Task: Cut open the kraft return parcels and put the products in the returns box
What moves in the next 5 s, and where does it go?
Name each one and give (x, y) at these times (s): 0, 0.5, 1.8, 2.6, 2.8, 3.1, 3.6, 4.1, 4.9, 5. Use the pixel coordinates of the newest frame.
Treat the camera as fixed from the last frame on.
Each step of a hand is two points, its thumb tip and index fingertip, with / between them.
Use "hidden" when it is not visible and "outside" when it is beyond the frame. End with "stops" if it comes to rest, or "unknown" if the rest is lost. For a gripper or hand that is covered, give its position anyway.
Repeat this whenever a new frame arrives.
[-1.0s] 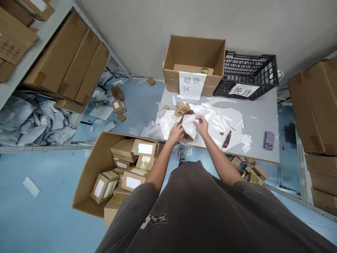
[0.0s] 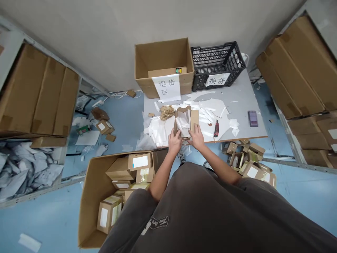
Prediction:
small open cardboard box: (186, 124) (288, 153) hidden hidden hidden hidden hidden hidden hidden hidden
white wrapping sheet: (183, 124) (293, 152) hidden hidden hidden hidden hidden hidden hidden hidden
small taped kraft parcel with white label: (140, 162) (140, 162) (140, 162) (140, 162) (142, 162) (145, 162) (145, 165) (137, 166) (194, 129) (194, 129)
left hand: (183, 141)/(184, 140) (273, 163)/(273, 163) (189, 172)/(180, 163) (149, 181)/(135, 172) (150, 171)/(139, 160) (148, 168)/(143, 154) (152, 172)/(139, 164) (145, 171)/(130, 161) (190, 138)/(190, 124) (191, 139)/(190, 126)
right hand: (188, 140)/(188, 131) (273, 165)/(283, 161) (207, 160)/(203, 147) (153, 170)/(143, 158) (151, 165)/(143, 154) (153, 166)/(144, 156) (154, 168)/(141, 162) (150, 167)/(136, 159) (195, 138)/(196, 125) (195, 138)/(196, 126)

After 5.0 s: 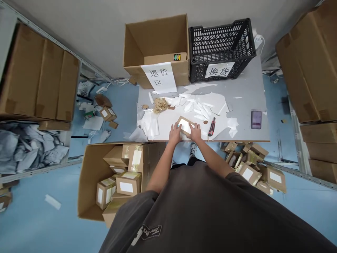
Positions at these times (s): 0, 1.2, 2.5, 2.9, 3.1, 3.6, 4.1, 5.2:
small taped kraft parcel with white label: (185, 127) (181, 125) (178, 125) (178, 123) (178, 121) (177, 124) (175, 126) (178, 125)
red and black utility knife: (212, 127) (212, 127) (212, 127) (212, 127) (212, 127) (212, 127) (212, 127) (185, 118)
left hand: (181, 137)/(181, 124) (181, 137)/(180, 126) (176, 126)/(172, 118) (174, 127)/(171, 121) (174, 121)/(172, 116) (175, 130)/(170, 121) (176, 130)/(171, 119) (179, 136)/(172, 119)
right hand: (186, 136)/(189, 123) (184, 135)/(184, 126) (183, 125)/(183, 116) (182, 128)/(182, 119) (181, 120)/(183, 113) (183, 129)/(181, 120) (182, 126)/(182, 116) unknown

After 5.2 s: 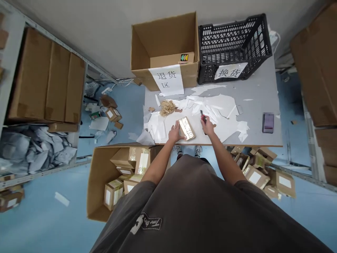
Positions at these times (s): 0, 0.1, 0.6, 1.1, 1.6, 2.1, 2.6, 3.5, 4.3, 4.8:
small taped kraft parcel with white label: (186, 129) (187, 128) (186, 128) (191, 128) (193, 129) (196, 128) (183, 130) stops
red and black utility knife: (193, 122) (191, 121) (186, 124) (194, 134) (203, 138) (210, 130) (195, 122) (198, 133) stops
left hand: (187, 139)/(180, 122) (188, 138)/(181, 122) (190, 136)/(183, 122) (191, 136)/(186, 122) (194, 138)/(187, 123) (197, 138)/(189, 123) (189, 138)/(190, 130) (186, 138)/(188, 130) (188, 132)/(187, 123) (188, 130)/(186, 124)

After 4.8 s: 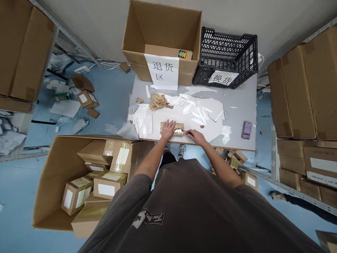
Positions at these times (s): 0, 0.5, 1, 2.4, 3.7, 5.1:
red and black utility knife: (189, 134) (200, 124) (190, 129) (187, 132) (192, 135) hidden
left hand: (177, 128)/(176, 122) (176, 128)/(176, 122) (175, 128)/(173, 122) (175, 138)/(176, 127) (176, 132)/(176, 122) (178, 130)/(174, 124)
right hand: (188, 134)/(188, 132) (198, 127)/(198, 126) (182, 130)/(189, 128) (185, 133)/(186, 135) (192, 137)/(193, 139) unknown

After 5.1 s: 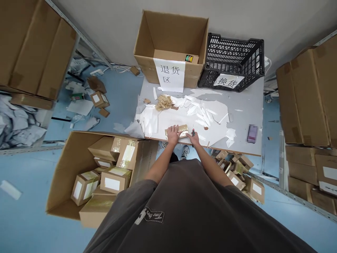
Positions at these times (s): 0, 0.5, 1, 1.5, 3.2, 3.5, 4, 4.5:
red and black utility knife: hidden (191, 127) (191, 133) (190, 135) (188, 137) (193, 137) (193, 125) (192, 135)
left hand: (181, 131)/(178, 125) (180, 137)/(172, 129) (175, 131)/(175, 130) (175, 131)/(175, 129) (179, 130)/(173, 119) (179, 130)/(173, 118) (182, 136)/(186, 130) (182, 139)/(183, 131)

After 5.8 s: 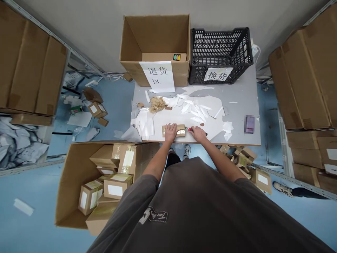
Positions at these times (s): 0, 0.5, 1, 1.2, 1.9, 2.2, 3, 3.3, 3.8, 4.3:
red and black utility knife: (192, 129) (191, 128) (185, 116) (189, 122) (188, 125) (188, 131) (190, 132) (187, 131) (196, 125) (192, 132)
left hand: (179, 131)/(177, 123) (177, 129)/(174, 124) (177, 137)/(181, 132) (177, 135)/(180, 131) (175, 136)/(177, 130) (175, 136)/(178, 130) (177, 129)/(177, 122) stops
right hand: (193, 129)/(195, 128) (183, 129)/(189, 128) (177, 119)/(184, 117) (181, 125)/(188, 123) (183, 125)/(188, 125) (186, 132)/(189, 135) (188, 132)/(189, 134) (186, 133)/(187, 131) (196, 127)/(197, 126) (189, 133)/(192, 132)

